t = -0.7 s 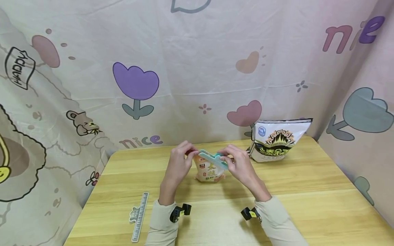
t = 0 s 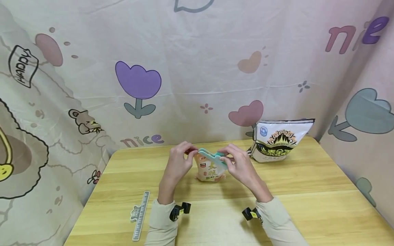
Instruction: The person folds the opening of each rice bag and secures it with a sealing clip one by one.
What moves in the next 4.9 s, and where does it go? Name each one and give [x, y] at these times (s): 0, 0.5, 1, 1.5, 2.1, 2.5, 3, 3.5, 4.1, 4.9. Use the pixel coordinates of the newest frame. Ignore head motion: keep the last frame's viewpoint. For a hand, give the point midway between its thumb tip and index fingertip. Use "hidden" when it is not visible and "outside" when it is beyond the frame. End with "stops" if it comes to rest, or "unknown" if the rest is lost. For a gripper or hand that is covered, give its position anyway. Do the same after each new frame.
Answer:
small peach rice bag: [209, 169] [208, 169] [204, 170] [206, 169] [187, 163] [168, 161] [150, 161] [147, 162] [151, 164] [151, 164]
teal sealing clip: [214, 158] [213, 157] [206, 155] [202, 154] [179, 146] [160, 145] [140, 146] [138, 147] [151, 151] [151, 151]
left hand: [193, 153] [193, 153] [194, 155] [191, 153] [167, 146] [147, 146] [128, 148] [125, 149] [134, 145] [170, 150]
right hand: [216, 157] [213, 157] [205, 157] [202, 156] [178, 149] [159, 147] [141, 146] [139, 148] [154, 147] [193, 148]

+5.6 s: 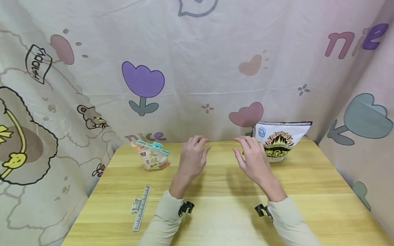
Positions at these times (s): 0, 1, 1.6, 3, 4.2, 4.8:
large white and black rice bag: [278, 142] [278, 142] [277, 142] [278, 146] [258, 152] [243, 158]
left hand: [207, 145] [252, 139] [264, 131] [267, 132] [246, 140] [231, 145]
right hand: [231, 145] [282, 137] [296, 130] [285, 129] [263, 137] [245, 142]

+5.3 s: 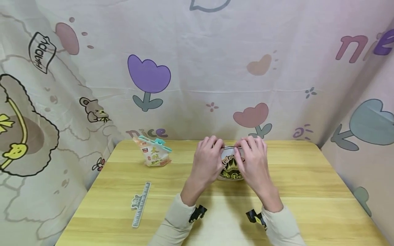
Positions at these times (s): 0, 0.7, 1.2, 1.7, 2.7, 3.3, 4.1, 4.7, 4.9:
large white and black rice bag: [230, 163] [213, 166] [216, 162] [216, 162] [214, 164] stops
left hand: [220, 150] [204, 151] [209, 145] [204, 144] [200, 149] [200, 150] [196, 153] [197, 155] [199, 154]
right hand: [233, 149] [216, 150] [221, 145] [222, 145] [211, 147] [206, 148] stops

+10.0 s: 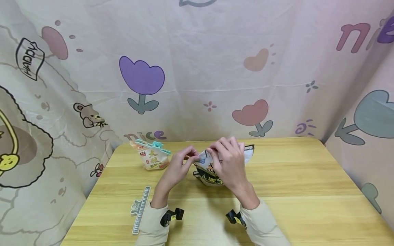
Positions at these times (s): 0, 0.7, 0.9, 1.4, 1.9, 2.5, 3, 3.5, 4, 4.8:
left hand: [195, 158] [191, 163] [190, 163] [184, 164] [165, 172] [144, 184] [135, 200] [133, 207] [132, 204] [138, 194]

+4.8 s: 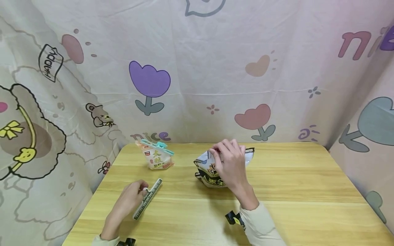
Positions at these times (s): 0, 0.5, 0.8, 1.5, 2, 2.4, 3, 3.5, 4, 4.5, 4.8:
gray sealing clip: [147, 198] [155, 184] [160, 178] [170, 161] [176, 156] [183, 150] [187, 151] [188, 149] [189, 149] [193, 151] [195, 152]
left hand: [141, 191] [147, 180] [152, 174] [163, 159] [170, 153] [176, 149] [182, 150] [184, 148] [185, 148] [189, 150] [191, 151]

